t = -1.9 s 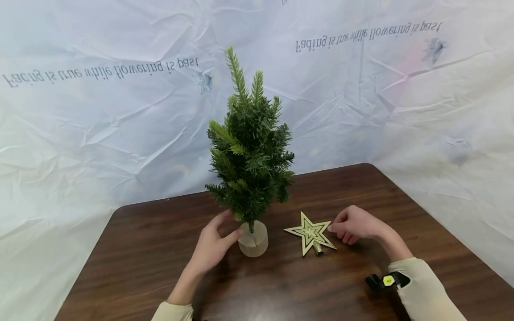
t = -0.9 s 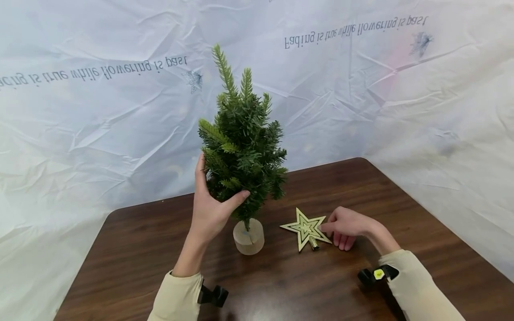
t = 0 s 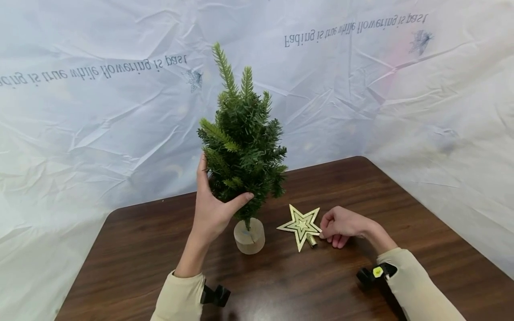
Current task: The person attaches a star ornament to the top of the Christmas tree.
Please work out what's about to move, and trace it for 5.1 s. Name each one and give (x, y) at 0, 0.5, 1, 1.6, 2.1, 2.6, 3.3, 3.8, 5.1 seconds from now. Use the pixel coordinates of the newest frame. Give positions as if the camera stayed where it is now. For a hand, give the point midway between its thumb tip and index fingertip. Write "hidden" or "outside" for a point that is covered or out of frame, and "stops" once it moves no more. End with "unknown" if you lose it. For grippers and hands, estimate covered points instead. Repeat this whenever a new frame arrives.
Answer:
gold star tree topper: (301, 226) (298, 229) (300, 215) (309, 186) (319, 159) (332, 112) (305, 46) (288, 18) outside
right hand: (325, 239) (321, 232) (322, 220) (329, 196) (336, 173) (345, 130) (323, 71) (308, 47) (238, 1)

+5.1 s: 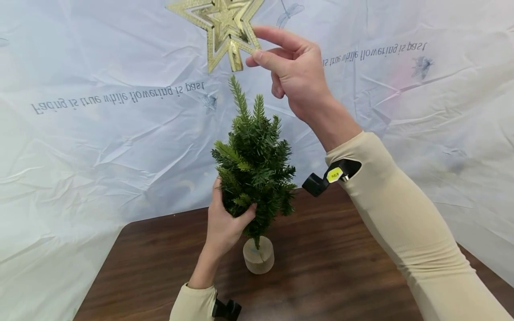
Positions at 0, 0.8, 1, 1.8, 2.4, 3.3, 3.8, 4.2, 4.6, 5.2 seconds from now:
gold star tree topper: (225, 18) (222, 28) (220, 27) (219, 43) (231, 45) (235, 50) (237, 50) (238, 51) (235, 54) (234, 53)
right hand: (253, 40) (249, 47) (247, 45) (248, 56) (256, 63) (260, 69) (262, 72) stops

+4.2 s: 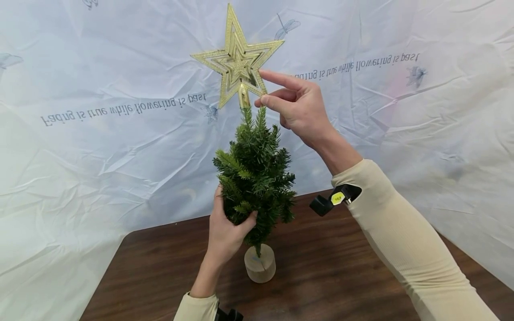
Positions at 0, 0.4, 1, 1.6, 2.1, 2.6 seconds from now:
gold star tree topper: (239, 64) (236, 67) (235, 66) (235, 67) (236, 64) (227, 67)

